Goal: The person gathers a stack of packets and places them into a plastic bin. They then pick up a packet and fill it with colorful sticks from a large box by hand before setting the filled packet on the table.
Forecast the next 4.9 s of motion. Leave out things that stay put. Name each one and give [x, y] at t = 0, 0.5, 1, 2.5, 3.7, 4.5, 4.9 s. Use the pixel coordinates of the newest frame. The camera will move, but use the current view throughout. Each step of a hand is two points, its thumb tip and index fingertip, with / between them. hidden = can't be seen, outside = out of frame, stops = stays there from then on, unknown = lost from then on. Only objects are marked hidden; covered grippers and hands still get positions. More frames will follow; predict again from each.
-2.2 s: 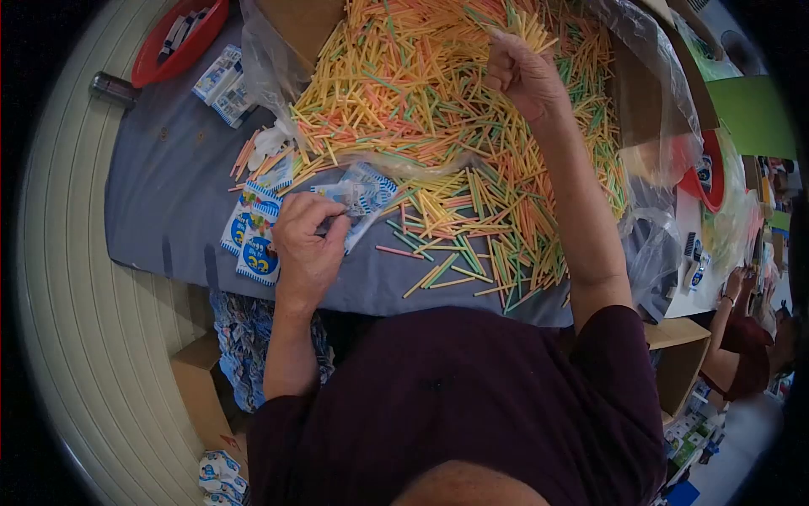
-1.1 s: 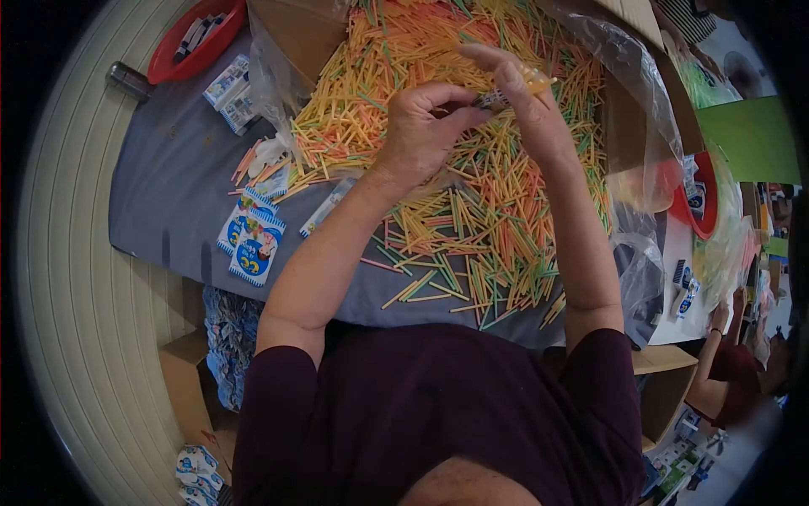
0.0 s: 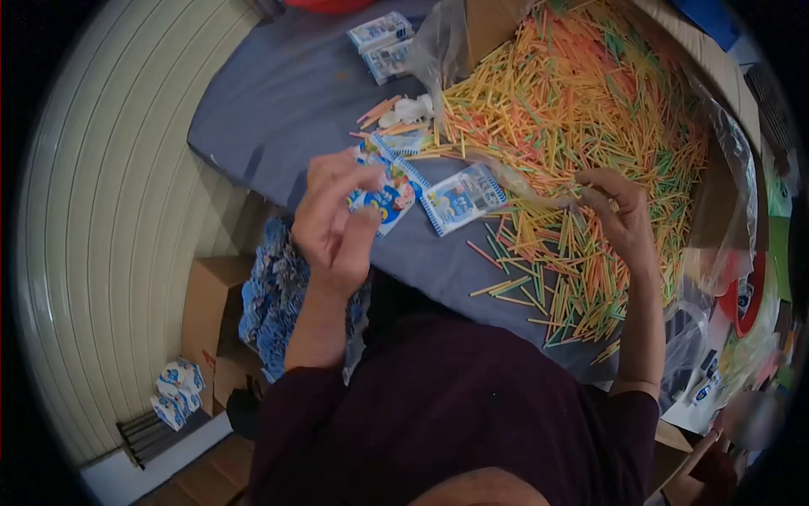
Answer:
left hand: [382, 201]/[392, 185] [146, 465]/[219, 488] outside unknown
right hand: [586, 189]/[580, 179] [558, 241]/[557, 220] [597, 265]/[599, 245] [573, 260]/[576, 243] [570, 259]/[573, 242] [580, 262]/[583, 244] [595, 231]/[597, 212]

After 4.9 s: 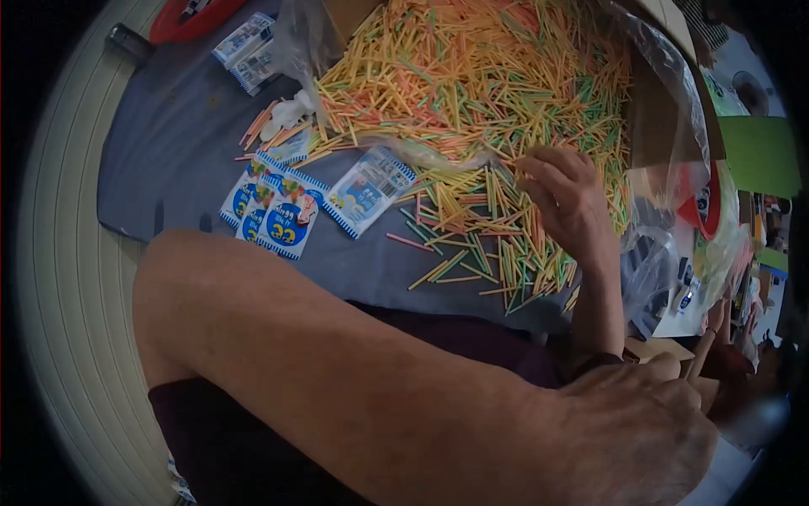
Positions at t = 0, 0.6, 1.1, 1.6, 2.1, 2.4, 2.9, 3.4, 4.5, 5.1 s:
blue and white candy packet: [369, 191] [369, 191] [385, 178] [383, 181] [387, 176] [389, 180] [485, 121] [437, 158] [548, 89] [526, 73]
bunch of colorful sticks: hidden hidden [538, 60] [536, 70] [574, 58] [562, 86] [638, 116] [623, 123] [603, 82] [571, 60]
left hand: [665, 368]/[653, 345] [397, 209]/[390, 202] [388, 203]/[389, 195] [377, 200]/[378, 197] [376, 199]/[378, 193] [372, 197]/[371, 190] [470, 140]/[462, 136] [418, 167]/[415, 166] [529, 95]/[531, 86] [514, 62]/[519, 59]
right hand: [525, 184]/[522, 163] [543, 118]/[540, 89] [553, 82]/[544, 52] [547, 78]/[535, 47] [537, 53]/[529, 55] [555, 55]/[522, 57] [658, 86]/[593, 75] [644, 89]/[588, 70] [621, 46]/[540, 47] [631, 35]/[576, 10]

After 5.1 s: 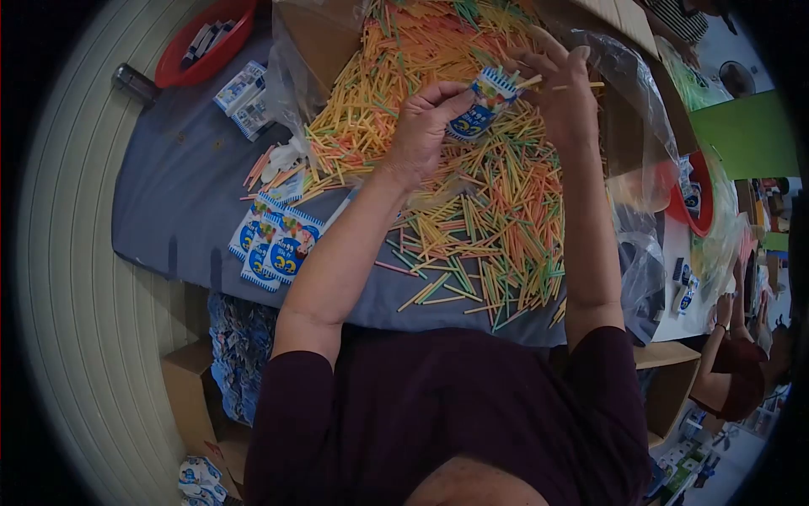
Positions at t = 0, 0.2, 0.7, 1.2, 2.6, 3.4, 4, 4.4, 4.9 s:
blue and white candy packet: [480, 105] [461, 110] [440, 138] [345, 244] [280, 257] stops
blue and white candy packet: [366, 215] [366, 215] [366, 215] [366, 215] [374, 211] [479, 162] [484, 163] [484, 130] [468, 136]
bunch of colorful sticks: hidden hidden hidden hidden [509, 87] [600, 142] [558, 143] [522, 111] hidden
left hand: [470, 96]/[476, 92] [441, 98]/[448, 90] [457, 152]/[449, 131] [359, 251]/[341, 235] [368, 231]/[373, 216] [469, 185]/[462, 181] [478, 176]/[471, 166] [480, 142]/[480, 131] [455, 124]/[467, 119]
right hand: [579, 47]/[528, 32] [543, 78]/[551, 50] [536, 98]/[528, 78] [409, 239]/[387, 211] [505, 105]/[502, 86] [609, 114]/[552, 113] [562, 114]/[503, 117] [489, 90]/[450, 96] [486, 96]/[463, 62]

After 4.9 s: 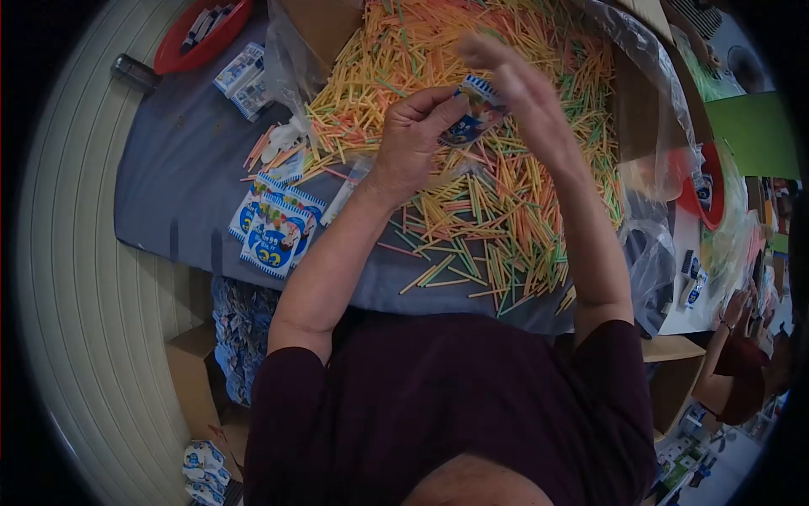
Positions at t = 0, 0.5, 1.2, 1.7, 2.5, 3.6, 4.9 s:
blue and white candy packet: [473, 111] [408, 187] [299, 226] [299, 226] [299, 226] [299, 226] hidden
blue and white candy packet: [346, 192] [346, 192] [346, 192] [372, 176] [384, 199] [502, 106] [300, 219]
bunch of colorful sticks: hidden hidden hidden [506, 67] [468, 110] [553, 83] hidden
left hand: [459, 99]/[472, 95] [414, 193]/[413, 176] [373, 222]/[374, 212] [374, 202]/[372, 193] [366, 208]/[371, 205] [484, 129]/[478, 119] [338, 211]/[328, 183]
right hand: [492, 69]/[467, 35] [427, 183]/[412, 169] [525, 140]/[496, 128] [486, 80]/[491, 87] [455, 112]/[454, 105] [542, 47]/[482, 61] [496, 102]/[485, 57]

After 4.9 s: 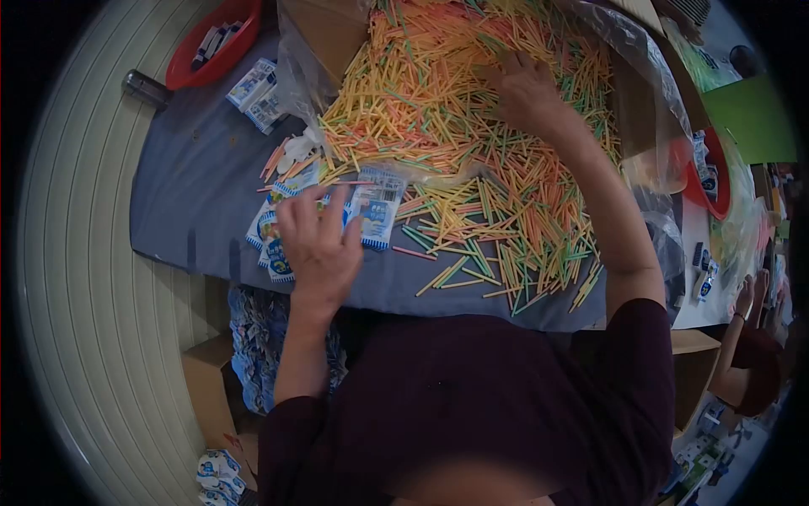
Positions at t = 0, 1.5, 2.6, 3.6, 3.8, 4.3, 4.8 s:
blue and white candy packet: [377, 206] [415, 176] [483, 108] [409, 191] [326, 236] stops
bunch of colorful sticks: hidden [535, 78] [493, 87] hidden hidden hidden hidden
left hand: [354, 216]/[344, 189] [408, 187]/[396, 188] [487, 126]/[483, 119] [393, 178]/[401, 174] [315, 223]/[306, 204] [389, 215]/[388, 210] [388, 197]/[389, 193]
right hand: [500, 107]/[487, 64] [529, 52]/[483, 57] [513, 68]/[476, 44] [521, 102]/[510, 79] [541, 141]/[512, 98] [518, 126]/[504, 114] [505, 79]/[499, 59]

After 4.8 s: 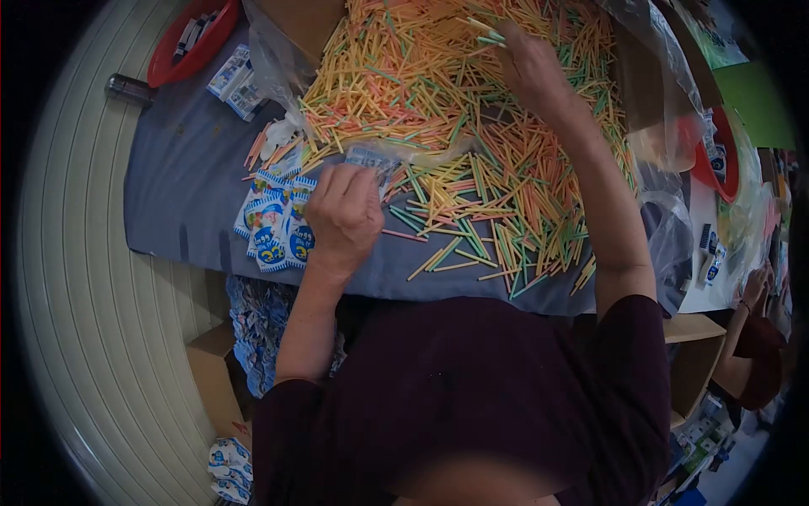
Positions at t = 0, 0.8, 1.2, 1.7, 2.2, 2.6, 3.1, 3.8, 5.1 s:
blue and white candy packet: [370, 166] [373, 188] [417, 145] [484, 105] [474, 93] [484, 65] [445, 103] [405, 163] [304, 229]
bunch of colorful sticks: [489, 33] [477, 35] [512, 43] [572, 55] [527, 61] hidden hidden hidden hidden
left hand: [372, 179]/[371, 174] [377, 210]/[379, 200] [399, 157]/[392, 156] [472, 120]/[465, 120] [464, 111]/[456, 102] [464, 86]/[467, 75] [439, 88]/[450, 75] [405, 161]/[404, 141] [379, 203]/[377, 187]
right hand: [496, 47]/[488, 26] [450, 35]/[457, 60] [518, 5]/[490, 29] [560, 20]/[539, 69] [509, 30]/[455, 59] [506, 1]/outside [439, 59]/[411, 66] [405, 143]/[379, 106] [484, 51]/[466, 31]

